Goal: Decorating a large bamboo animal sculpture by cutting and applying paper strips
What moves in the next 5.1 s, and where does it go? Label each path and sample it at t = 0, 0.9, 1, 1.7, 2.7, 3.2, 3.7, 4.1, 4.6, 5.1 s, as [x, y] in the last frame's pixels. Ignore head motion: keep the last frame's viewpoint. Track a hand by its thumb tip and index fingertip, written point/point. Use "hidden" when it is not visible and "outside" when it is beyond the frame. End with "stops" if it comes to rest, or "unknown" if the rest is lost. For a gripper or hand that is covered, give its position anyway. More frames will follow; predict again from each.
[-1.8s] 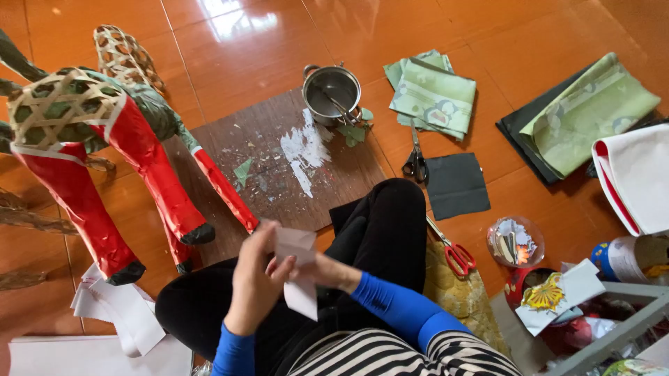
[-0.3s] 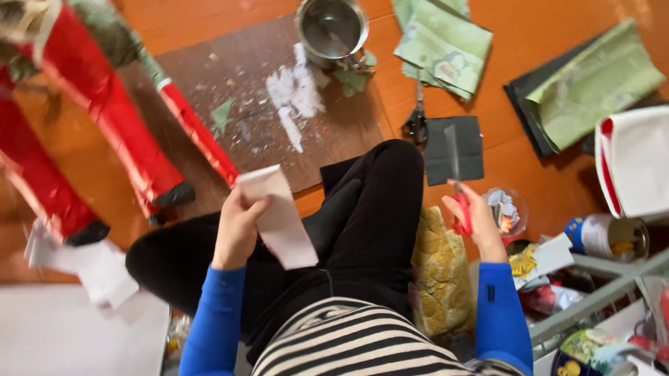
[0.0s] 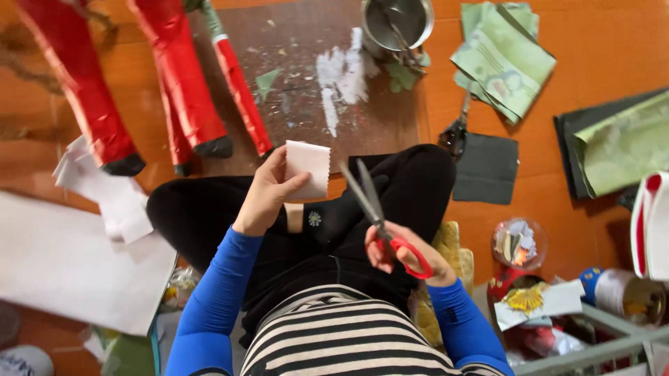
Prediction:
red-handled scissors: [380, 228] [360, 221] [360, 225] [374, 173] [357, 218] [355, 212] [337, 175] [383, 126] [396, 113] [396, 113]
stack of red-and-white paper strips: [307, 170] [322, 202] [320, 199] [325, 192] [287, 194] [301, 182] [282, 191] [288, 193] [291, 190] [294, 189]
left hand: [310, 177]/[299, 144] [313, 209]/[319, 180] [315, 208]/[319, 180] [313, 191]/[312, 161] [292, 156]/[296, 159] [305, 181]/[298, 192] [294, 167]/[298, 167] [298, 164]/[299, 165] [303, 162]/[304, 162] [302, 160]/[303, 160]
right hand: [403, 255]/[367, 244] [397, 218]/[345, 228] [380, 219]/[349, 231] [349, 185]/[356, 163] [366, 245]/[340, 222] [379, 223]/[335, 213] [327, 177]/[331, 186] [369, 135]/[387, 125] [365, 184]/[339, 201] [320, 240]/[307, 234]

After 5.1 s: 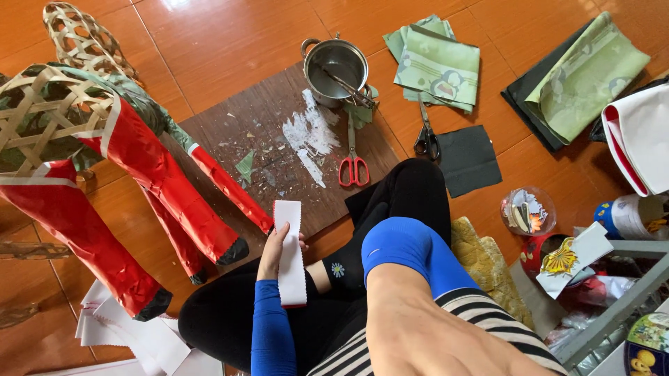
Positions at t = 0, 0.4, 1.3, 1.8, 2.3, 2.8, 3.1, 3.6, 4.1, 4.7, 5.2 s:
red-handled scissors: [352, 156] [352, 156] [352, 156] [351, 155] [367, 156] stops
stack of red-and-white paper strips: [291, 252] [291, 255] [315, 207] [300, 204] [312, 197] stops
red-and-white paper strip: hidden hidden hidden hidden hidden hidden [304, 204] [286, 203] [280, 206] [282, 201] [288, 206]
thin glue brush: [349, 88] [349, 88] [349, 88] [349, 88] [322, 85] [321, 77] [321, 106] [275, 188] [256, 213] [313, 237] [262, 188]
left hand: [287, 223]/[288, 222] [289, 226]/[288, 221] [316, 237]/[307, 215] [306, 230]/[293, 214] [312, 224]/[302, 206] [312, 224]/[306, 209] [299, 223]/[298, 219] [290, 219]/[294, 216] [293, 225]/[293, 223] stops
right hand: [330, 297]/[316, 296] [309, 224]/[295, 218] [317, 171]/[314, 182] [345, 183]/[342, 158] [344, 107]/[343, 107] [345, 95]/[348, 99] [359, 126]/[349, 120] [327, 200]/[315, 190] [312, 218]/[304, 212] [367, 251]/[357, 246] [301, 206]/[289, 196]

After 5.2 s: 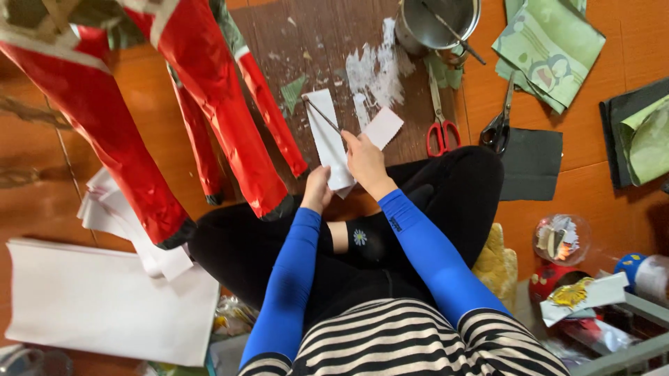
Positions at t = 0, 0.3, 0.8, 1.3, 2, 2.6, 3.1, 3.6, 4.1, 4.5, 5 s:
red-and-white paper strip: [328, 139] [330, 137] [332, 138] [332, 137] [332, 135] [327, 141] [327, 138] [333, 147] [345, 199] [345, 196] [269, 181]
thin glue brush: [327, 120] [355, 116] [339, 117] [358, 141] [467, 37] stops
bamboo horse with red legs: [120, 47] [120, 47] [120, 47] [120, 47] [120, 47] [120, 47] [120, 47] [87, 16] [105, 22] stops
left hand: [328, 163]/[330, 160] [328, 162]/[330, 159] [331, 162]/[333, 159] [331, 161]/[332, 159] [336, 162]/[337, 154] [326, 168]/[326, 162] [273, 157]/[283, 153] [221, 189]/[264, 161] [334, 264]/[324, 246] [345, 244]/[353, 245] [163, 269]/[163, 273]
right hand: [351, 149]/[341, 134] [375, 145]/[365, 129] [359, 145]/[348, 129] [379, 164]/[369, 154] [401, 121]/[397, 121] [352, 192]/[348, 191] [345, 177]/[348, 177] [352, 184]/[353, 185] [371, 225]/[368, 227] [360, 229]/[364, 186] [354, 174]/[355, 173]

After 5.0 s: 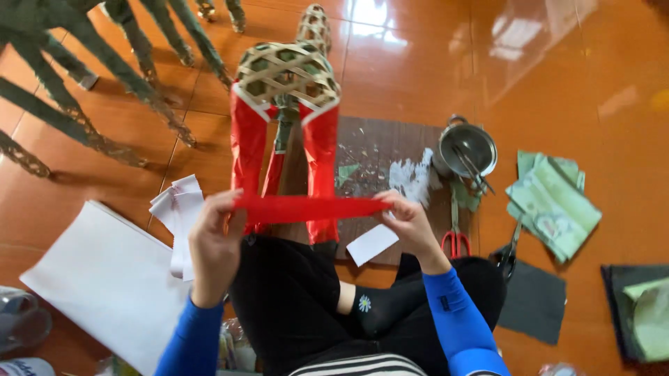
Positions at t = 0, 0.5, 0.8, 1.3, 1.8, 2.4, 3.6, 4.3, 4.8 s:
stack of red-and-white paper strips: [373, 242] [373, 242] [373, 242] [373, 242] [373, 242] [373, 242] [373, 242] [395, 235] [399, 230]
red-and-white paper strip: [310, 209] [274, 109] [282, 113] [281, 115] [284, 112] [286, 113] [290, 123] stops
thin glue brush: [470, 170] [470, 170] [470, 170] [470, 170] [470, 170] [470, 170] [470, 170] [469, 161] [451, 172]
bamboo horse with red legs: [286, 94] [286, 94] [286, 94] [286, 94] [286, 94] [297, 84] [280, 98] [283, 128] [283, 128]
left hand: [245, 206]/[244, 209] [208, 102]/[218, 106] [218, 105]/[226, 112] [218, 105]/[225, 114] [221, 107]/[228, 112] [232, 102]/[253, 102] [217, 207]/[223, 208] [368, 262]/[360, 246] [365, 245]/[365, 244]
right hand: [373, 214]/[374, 213] [345, 114]/[340, 118] [346, 112]/[340, 120] [351, 104]/[339, 117] [342, 102]/[333, 108] [342, 91]/[331, 102] [388, 224]/[390, 219] [460, 188]/[459, 185] [455, 200]/[453, 194]

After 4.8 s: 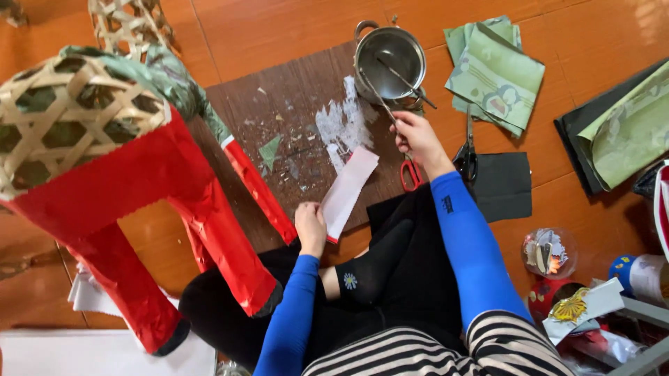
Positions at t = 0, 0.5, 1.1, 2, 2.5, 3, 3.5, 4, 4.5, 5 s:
red-and-white paper strip: hidden [315, 177] [326, 199] [305, 179] [306, 185] [316, 191] [303, 178] [303, 179] [305, 182] [307, 186]
thin glue brush: [380, 101] [334, 172] [331, 208] [374, 97] [308, 173] [332, 223] [345, 240] [332, 195] [309, 159] [319, 168]
right hand: [397, 120]/[393, 112] [360, 194]/[349, 181] [363, 230]/[353, 219] [395, 106]/[387, 103] [338, 187]/[327, 180] [368, 244]/[357, 235] [377, 263]/[365, 252] [367, 223]/[351, 203] [337, 192]/[326, 173] [344, 195]/[332, 176]

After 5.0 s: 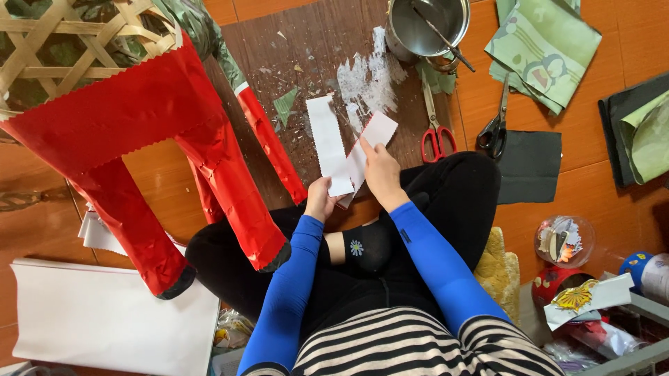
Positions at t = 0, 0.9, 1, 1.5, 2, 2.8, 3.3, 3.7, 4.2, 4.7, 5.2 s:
red-and-white paper strip: [329, 145] [330, 155] [329, 157] [335, 198] [168, 168] [57, 56] [67, 59] [66, 60] [81, 46] [101, 33] [100, 30]
thin glue brush: [348, 126] [436, 49] stops
bamboo horse with red legs: [104, 68] [104, 68] [104, 68] [104, 68] [104, 68] [104, 68] [104, 68] [104, 68] [60, 33] [89, 24] [101, 25]
left hand: [330, 174]/[328, 173] [327, 182]/[327, 179] [328, 183]/[329, 179] [326, 215]/[325, 211] [29, 251]/[30, 272] outside outside outside outside outside/[67, 81] [47, 142]/[53, 105]
right hand: [369, 158]/[359, 137] [395, 116]/[379, 110] [348, 187]/[340, 187] [344, 207]/[326, 184] [274, 105]/[279, 117] [168, 21]/[185, 34] [165, 26]/[184, 39] [169, 33]/[157, 3] [182, 42]/outside [205, 27]/outside [235, 56]/[219, 9]

